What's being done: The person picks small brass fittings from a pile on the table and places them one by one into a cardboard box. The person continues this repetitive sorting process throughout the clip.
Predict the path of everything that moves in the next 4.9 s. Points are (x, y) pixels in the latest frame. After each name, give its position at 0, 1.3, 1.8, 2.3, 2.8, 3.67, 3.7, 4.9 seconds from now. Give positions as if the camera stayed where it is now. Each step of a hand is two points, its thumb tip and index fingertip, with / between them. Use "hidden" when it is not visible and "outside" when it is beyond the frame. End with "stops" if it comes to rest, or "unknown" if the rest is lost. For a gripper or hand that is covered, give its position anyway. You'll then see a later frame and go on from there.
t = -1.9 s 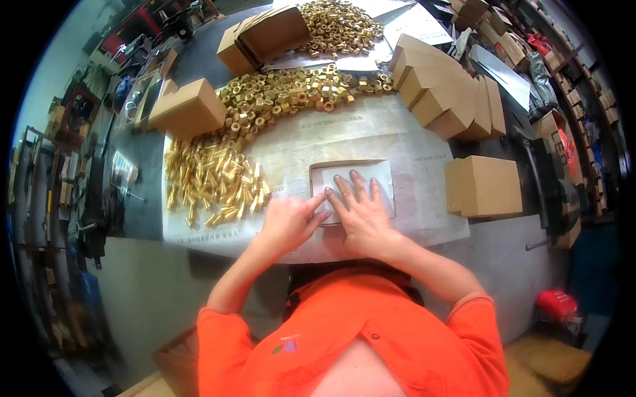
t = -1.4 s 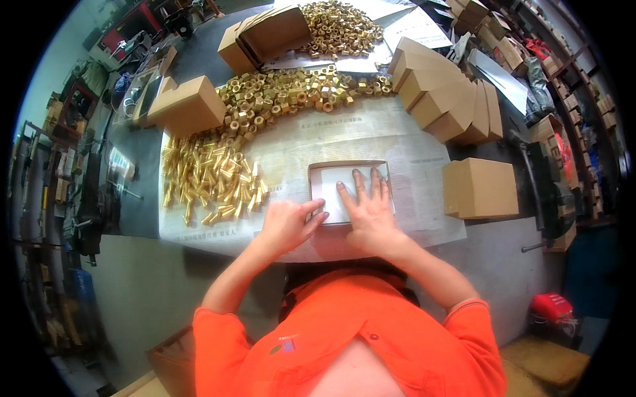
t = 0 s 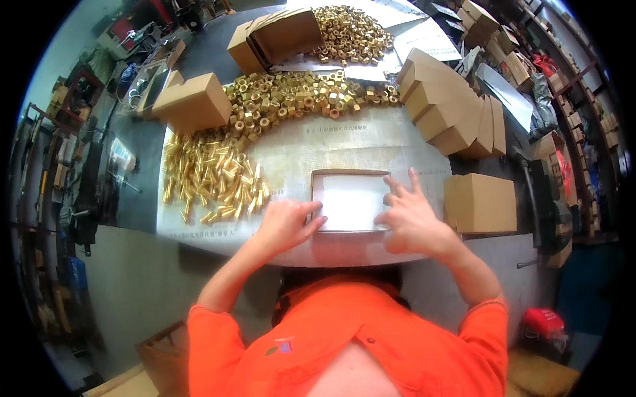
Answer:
brass hex nut: hidden (312, 133) (307, 143) (315, 141) (377, 180) stops
brass hex nut: hidden hidden (328, 125) (328, 125) (328, 125) (324, 121) (323, 122) (320, 159)
left hand: (323, 220)/(318, 210) (313, 127)/(310, 136) (310, 142)/(302, 141) (317, 147)/(311, 145) (374, 185)/(369, 180) (330, 127)/(319, 121) (330, 127)/(319, 121) (322, 167)/(313, 158)
right hand: (396, 238)/(386, 224) (398, 222)/(396, 204) (403, 206)/(401, 193) (401, 204)/(398, 194) (401, 205)/(399, 195) (403, 203)/(400, 194) (403, 203)/(400, 193) (343, 250)/(333, 204)

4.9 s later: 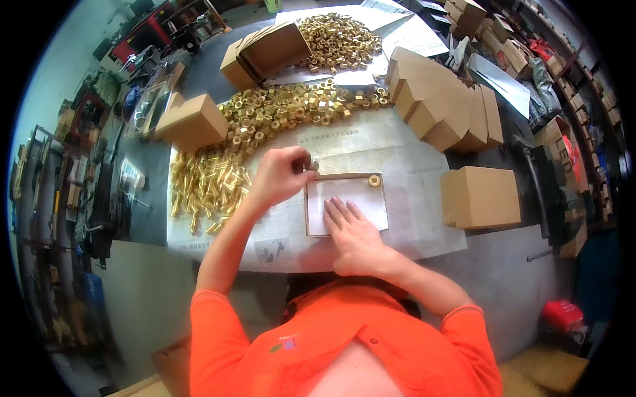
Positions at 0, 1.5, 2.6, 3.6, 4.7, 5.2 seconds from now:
brass hex nut: (313, 166) (329, 172) (364, 182) stops
brass hex nut: hidden hidden hidden (336, 108) (364, 177) (369, 176)
left hand: (315, 173)/(306, 165) (329, 182)/(321, 173) (363, 190)/(361, 182) (332, 119)/(328, 111) (352, 191)/(352, 186) (356, 188)/(357, 184)
right hand: (343, 253)/(330, 209) (338, 260)/(322, 219) (353, 263)/(337, 228) (401, 204)/(401, 191) (417, 199)/(410, 186) (417, 201)/(411, 188)

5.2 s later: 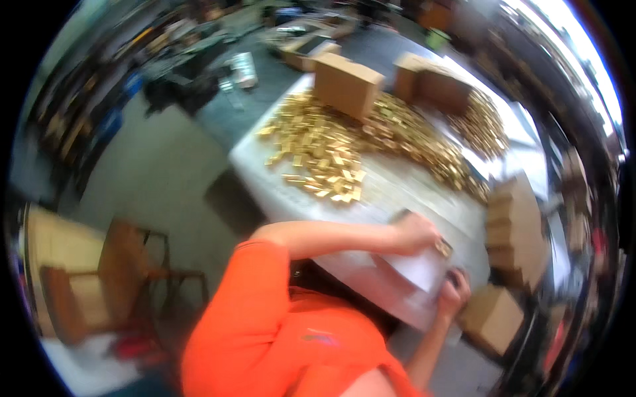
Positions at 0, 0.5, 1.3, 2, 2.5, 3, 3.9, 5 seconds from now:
brass hex nut: hidden hidden (435, 171) (434, 174) (421, 196) (418, 230) stops
brass hex nut: hidden hidden hidden hidden (435, 179) (435, 179) (426, 176) (404, 222)
left hand: (419, 241)/(423, 239) (415, 239)/(419, 236) (425, 179)/(430, 170) (425, 184)/(424, 176) (416, 198)/(414, 193) (411, 232)/(410, 228) (423, 182)/(423, 175) (404, 228)/(403, 224)

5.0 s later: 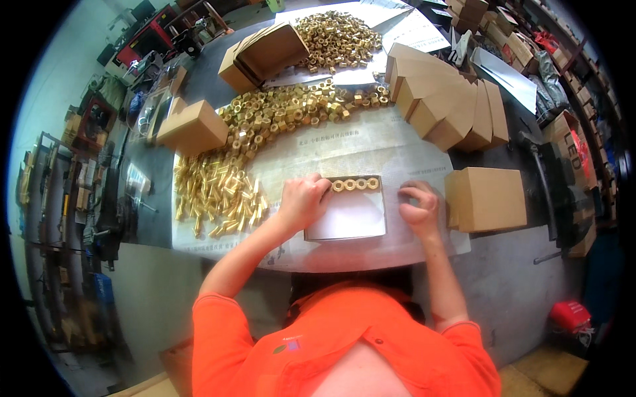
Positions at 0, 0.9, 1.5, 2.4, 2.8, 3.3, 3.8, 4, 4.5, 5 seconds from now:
brass hex nut: hidden (314, 125) (300, 151) (315, 187) stops
brass hex nut: hidden hidden (307, 126) (307, 126) (307, 126) (308, 126) (309, 126) (304, 148) (297, 137) (297, 149)
left hand: (329, 192)/(327, 190) (318, 131)/(313, 128) (295, 140)/(289, 141) (311, 192)/(310, 187) (317, 194)/(315, 189) (310, 137)/(306, 127) (310, 133)/(306, 130) (307, 144)/(302, 152) (304, 142)/(294, 143) (299, 156)/(294, 152)

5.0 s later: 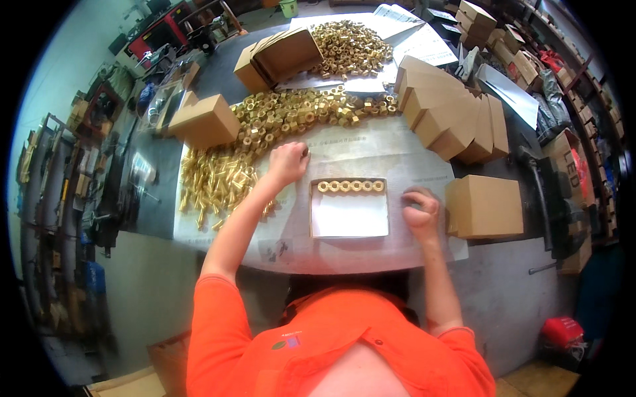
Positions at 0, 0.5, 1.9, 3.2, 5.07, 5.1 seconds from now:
brass hex nut: (305, 151) (316, 197) stops
brass hex nut: hidden hidden (296, 121) (328, 199) hidden hidden
left hand: (306, 158)/(302, 154) (317, 204)/(315, 199) (302, 127)/(289, 126) (334, 209)/(330, 206) (341, 204)/(334, 202) (340, 203)/(334, 201)

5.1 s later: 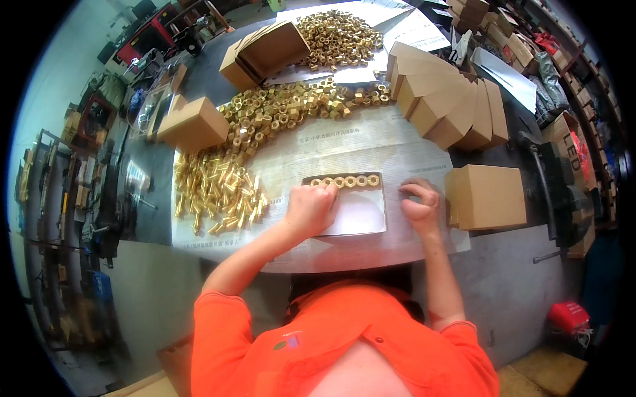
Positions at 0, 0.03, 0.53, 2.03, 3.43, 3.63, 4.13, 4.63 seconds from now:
brass hex nut: hidden hidden (295, 132) (345, 192) stops
brass hex nut: hidden hidden hidden hidden (332, 164) (358, 192) stops
left hand: (336, 200)/(330, 199) (336, 200)/(329, 198) (302, 139)/(296, 134) (344, 199)/(344, 192) (332, 167)/(328, 164) (357, 203)/(355, 198) (354, 198)/(352, 193) (289, 145)/(284, 138)

